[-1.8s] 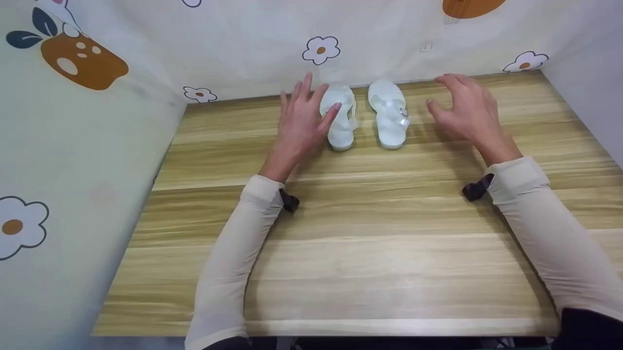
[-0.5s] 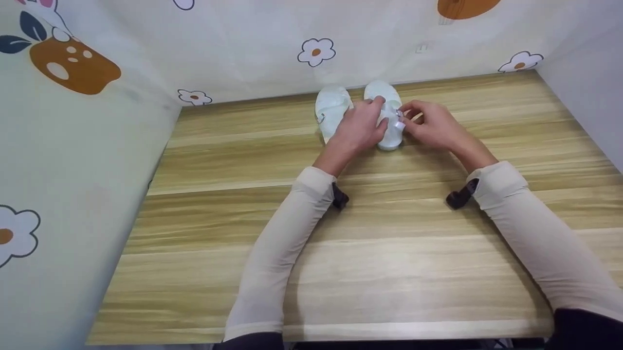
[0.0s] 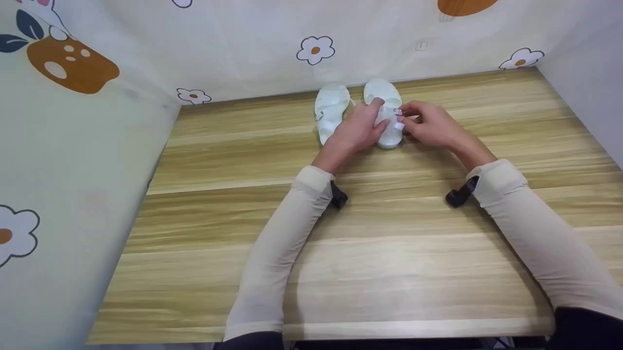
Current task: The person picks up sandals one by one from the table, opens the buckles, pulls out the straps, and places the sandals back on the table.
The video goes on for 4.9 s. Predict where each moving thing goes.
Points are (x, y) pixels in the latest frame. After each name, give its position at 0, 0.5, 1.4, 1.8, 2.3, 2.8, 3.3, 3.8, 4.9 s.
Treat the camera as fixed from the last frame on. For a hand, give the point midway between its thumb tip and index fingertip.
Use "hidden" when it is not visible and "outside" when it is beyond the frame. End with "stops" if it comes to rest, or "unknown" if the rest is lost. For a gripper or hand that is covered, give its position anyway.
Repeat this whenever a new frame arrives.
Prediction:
white sandal with buckle: (386, 114) (386, 115) (383, 140) (389, 158) (387, 165) stops
left hand: (382, 114) (383, 114) (383, 148) (389, 168) (392, 170) (400, 173) stops
right hand: (393, 120) (394, 118) (396, 150) (402, 169) (400, 179) (402, 180) (413, 176) (410, 177) (406, 175)

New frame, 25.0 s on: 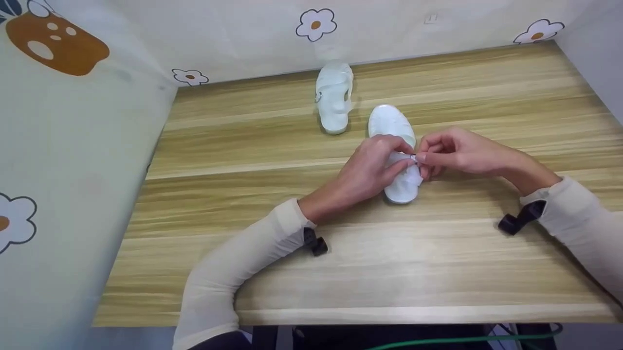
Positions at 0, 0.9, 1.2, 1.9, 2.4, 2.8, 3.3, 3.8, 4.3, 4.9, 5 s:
white sandal with buckle: (395, 154) (396, 153) (395, 153) (396, 153) (395, 153) (395, 153) (396, 154) (397, 154) (395, 151) (388, 130) (386, 126)
left hand: (408, 161) (408, 160) (410, 159) (405, 160) (405, 159) (404, 156) (401, 146) (388, 138) (392, 144) (391, 134) (391, 130)
right hand: (416, 167) (413, 165) (412, 165) (414, 166) (412, 161) (414, 160) (409, 164) (408, 161) (407, 159) (398, 141) (397, 137)

